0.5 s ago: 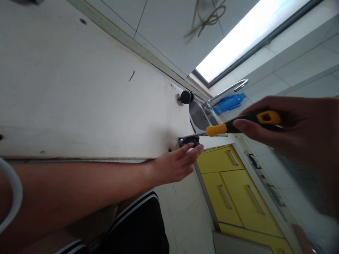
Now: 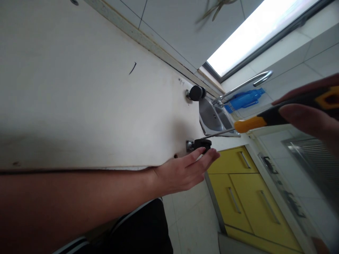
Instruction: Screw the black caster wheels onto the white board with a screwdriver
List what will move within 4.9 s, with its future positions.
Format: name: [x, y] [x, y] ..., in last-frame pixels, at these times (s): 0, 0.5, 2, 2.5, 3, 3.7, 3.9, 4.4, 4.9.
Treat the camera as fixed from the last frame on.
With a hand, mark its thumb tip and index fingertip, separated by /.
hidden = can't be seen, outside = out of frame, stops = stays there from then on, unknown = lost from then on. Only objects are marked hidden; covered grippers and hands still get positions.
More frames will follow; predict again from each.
yellow and black screwdriver: [260, 125] [261, 119] [254, 120] [257, 125] [258, 124] [254, 127] [255, 126] [250, 127] [251, 130]
left hand: [202, 174]/[205, 162] [202, 175]/[208, 162] [203, 175]/[211, 161] [204, 174]/[212, 161] [203, 175]/[209, 162] [203, 175]/[204, 164] stops

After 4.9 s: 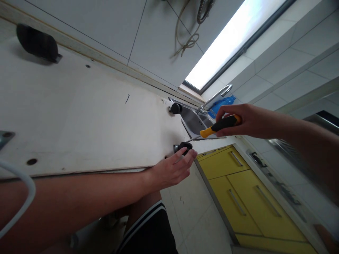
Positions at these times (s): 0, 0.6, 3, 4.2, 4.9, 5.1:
yellow and black screwdriver: [213, 130] [212, 130] [170, 209] [221, 238] [219, 251] [211, 236]
small metal screw: hidden hidden hidden hidden outside [154, 218]
right hand: [212, 132]/[215, 126] [212, 122]/[220, 127] [177, 205]/[168, 218] [246, 244]/[223, 228] outside/[228, 244] [220, 242]/[221, 232]

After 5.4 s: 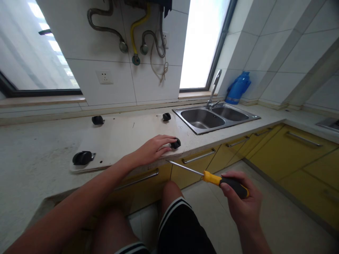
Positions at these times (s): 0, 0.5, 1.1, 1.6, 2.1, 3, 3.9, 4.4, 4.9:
yellow and black screwdriver: [213, 179] [222, 167] [194, 146] [185, 134] [176, 129] [178, 130] [175, 130] [176, 132] [179, 134]
small metal screw: [168, 161] [180, 154] [168, 141] [165, 140] hidden hidden hidden hidden hidden
left hand: [171, 149]/[178, 144] [177, 144]/[185, 136] [169, 138]/[180, 138] stops
right hand: [220, 180]/[223, 177] [226, 168]/[232, 164] [193, 150]/[201, 145] [182, 138]/[187, 126] [174, 132]/[178, 122] [174, 134]/[183, 122] [169, 136]/[181, 126] [170, 134]/[185, 127] [173, 131]/[191, 126]

